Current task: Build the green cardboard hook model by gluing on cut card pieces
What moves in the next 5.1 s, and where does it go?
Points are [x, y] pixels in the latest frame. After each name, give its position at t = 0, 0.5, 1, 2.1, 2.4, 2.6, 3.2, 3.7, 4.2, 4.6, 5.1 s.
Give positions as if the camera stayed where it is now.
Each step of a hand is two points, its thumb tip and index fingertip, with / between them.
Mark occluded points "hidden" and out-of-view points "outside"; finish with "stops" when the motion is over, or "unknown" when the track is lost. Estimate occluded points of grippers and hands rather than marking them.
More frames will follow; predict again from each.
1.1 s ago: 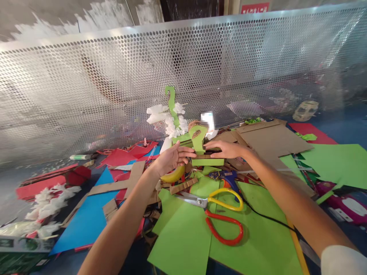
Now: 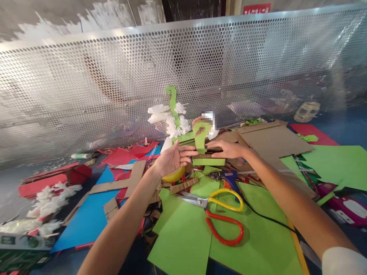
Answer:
narrow brown cardboard strip: [203, 156] [204, 156] [202, 156] [202, 157] [202, 157] [195, 164] [179, 156] [172, 157] [144, 159] [153, 157] [162, 157]
scissors with red and yellow handles: [213, 210] [213, 210] [213, 210] [213, 210] [213, 210] [213, 210] [213, 210] [213, 211] [209, 197] [211, 193] [213, 196]
left hand: [180, 141]/[194, 149] [178, 139]/[196, 148] [194, 156]/[190, 160] [194, 159]/[191, 157] [192, 161]/[194, 159] [185, 164]/[186, 164] [185, 176]/[179, 175] [184, 172]/[179, 173] [160, 164]/[160, 167] [172, 167]/[170, 169] [180, 169]/[180, 171]
right hand: [210, 157]/[203, 150] [211, 156]/[204, 151] [210, 157]/[203, 151] [211, 159]/[203, 153] [209, 151]/[203, 149] [215, 165]/[203, 150] [212, 162]/[204, 143] [219, 223]/[211, 202] [212, 211]/[206, 186] [205, 214]/[204, 185] [206, 214]/[204, 192]

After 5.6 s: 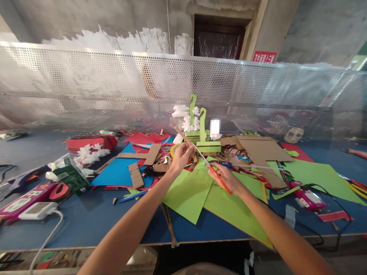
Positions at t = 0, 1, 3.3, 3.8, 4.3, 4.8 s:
narrow brown cardboard strip: [183, 136] [185, 137] [190, 138] [193, 140] [194, 143] [174, 132]
scissors with red and yellow handles: [212, 170] [212, 170] [215, 171] [216, 171] [215, 170] [214, 179]
left hand: [195, 145]/[191, 150] [195, 145]/[194, 152] [199, 148]/[196, 156] [202, 150]/[198, 158] [201, 150]/[198, 158] [189, 142]/[189, 148]
right hand: [207, 171]/[206, 170] [208, 171]/[206, 172] [209, 174]/[208, 170] [210, 168]/[208, 172] [208, 171]/[208, 172] [205, 178]/[211, 179]

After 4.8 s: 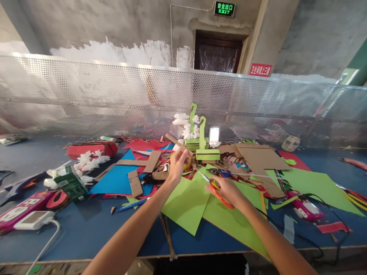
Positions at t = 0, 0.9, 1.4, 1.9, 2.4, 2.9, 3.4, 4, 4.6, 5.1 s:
narrow brown cardboard strip: [174, 141] [210, 150] [212, 149] [212, 151] [192, 155] [196, 162] [193, 163] [190, 166] [170, 158] [170, 159]
scissors with red and yellow handles: [213, 188] [209, 198] [209, 198] [209, 198] [209, 198] [209, 198] [209, 198] [209, 198] [210, 195] [208, 178]
left hand: [189, 151]/[189, 157] [194, 154]/[203, 160] [192, 153]/[206, 157] [195, 154]/[207, 160] [204, 163]/[202, 166] [203, 164]/[202, 166] [204, 165]/[201, 168] [205, 166]/[203, 172] [185, 153]/[185, 157] [187, 152]/[186, 157]
right hand: [204, 187]/[210, 188] [212, 162]/[210, 158] [211, 164]/[212, 161] [210, 166]/[211, 165] [206, 170]/[207, 167] [210, 164]/[208, 162] [209, 166]/[205, 163] [207, 168]/[205, 166] [211, 198]/[209, 188] [200, 178]/[203, 176]

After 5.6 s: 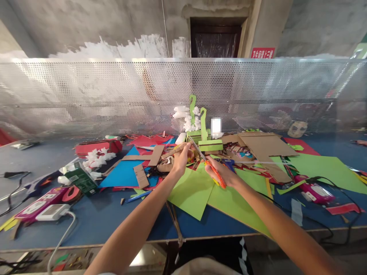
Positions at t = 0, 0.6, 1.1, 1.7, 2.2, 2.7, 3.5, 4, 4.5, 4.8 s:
narrow brown cardboard strip: [174, 150] [174, 151] [168, 149] [205, 152] [207, 136] [210, 133] [230, 143] [225, 144] [226, 143] hidden
scissors with red and yellow handles: [210, 166] [208, 165] [212, 164] [214, 189] stops
small white tissue roll: [181, 138] [181, 138] [181, 138] [181, 138] [181, 138] [181, 138] [181, 138] [181, 138] [186, 134] [190, 131]
left hand: [191, 143]/[190, 148] [192, 143]/[192, 149] [185, 139]/[186, 145] [210, 152]/[209, 160] [200, 132]/[199, 139] [205, 131]/[203, 137] [194, 125]/[200, 133] unknown
right hand: [203, 165]/[202, 165] [200, 163]/[204, 167] [203, 165]/[210, 170] [212, 157]/[209, 149] [218, 138]/[216, 137] [219, 136]/[217, 136] [238, 145]/[239, 145] [231, 145]/[231, 145] [225, 143]/[226, 144] [205, 141]/[204, 141]

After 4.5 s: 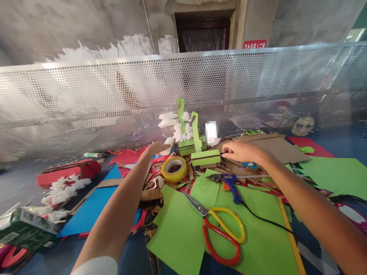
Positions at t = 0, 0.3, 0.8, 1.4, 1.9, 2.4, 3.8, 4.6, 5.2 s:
small white tissue roll: [173, 150] [176, 149] [192, 159] [188, 154] [191, 163] [194, 163] [188, 163] [188, 158] [185, 157]
crumpled white tissue sheet: hidden hidden hidden [210, 162] [208, 181] [210, 169] [253, 175] stops
right hand: [224, 155]/[224, 156] [197, 158]/[196, 156] [197, 157]/[200, 157] [221, 151]/[222, 145] [197, 164]/[202, 160] [205, 155]/[206, 151] [225, 153]/[225, 141] [211, 150]/[212, 149] [206, 148]/[209, 147]

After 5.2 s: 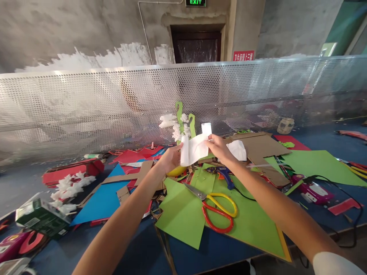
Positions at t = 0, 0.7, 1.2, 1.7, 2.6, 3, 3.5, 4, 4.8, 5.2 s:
small white tissue roll: [185, 150] [182, 153] [158, 148] [166, 152] stops
smooth white tissue sheet: [199, 147] [203, 148] [217, 139] [213, 160] [199, 161] [196, 167] [199, 180] [204, 177] [206, 182] [210, 187]
left hand: [185, 143]/[188, 146] [183, 147]/[182, 147] [163, 143]/[159, 144] [171, 146]/[165, 143] [189, 157]/[202, 162] [191, 156]/[203, 164] [199, 163]/[204, 168] [212, 189]/[211, 162] [209, 180]/[209, 161] unknown
right hand: [203, 142]/[205, 142] [211, 143]/[212, 141] [222, 140]/[225, 139] [217, 152]/[214, 150] [205, 166]/[200, 164] [204, 174]/[201, 174] [201, 183]/[202, 183] [205, 180]/[199, 176] [201, 179]/[198, 176] [206, 187]/[198, 179]

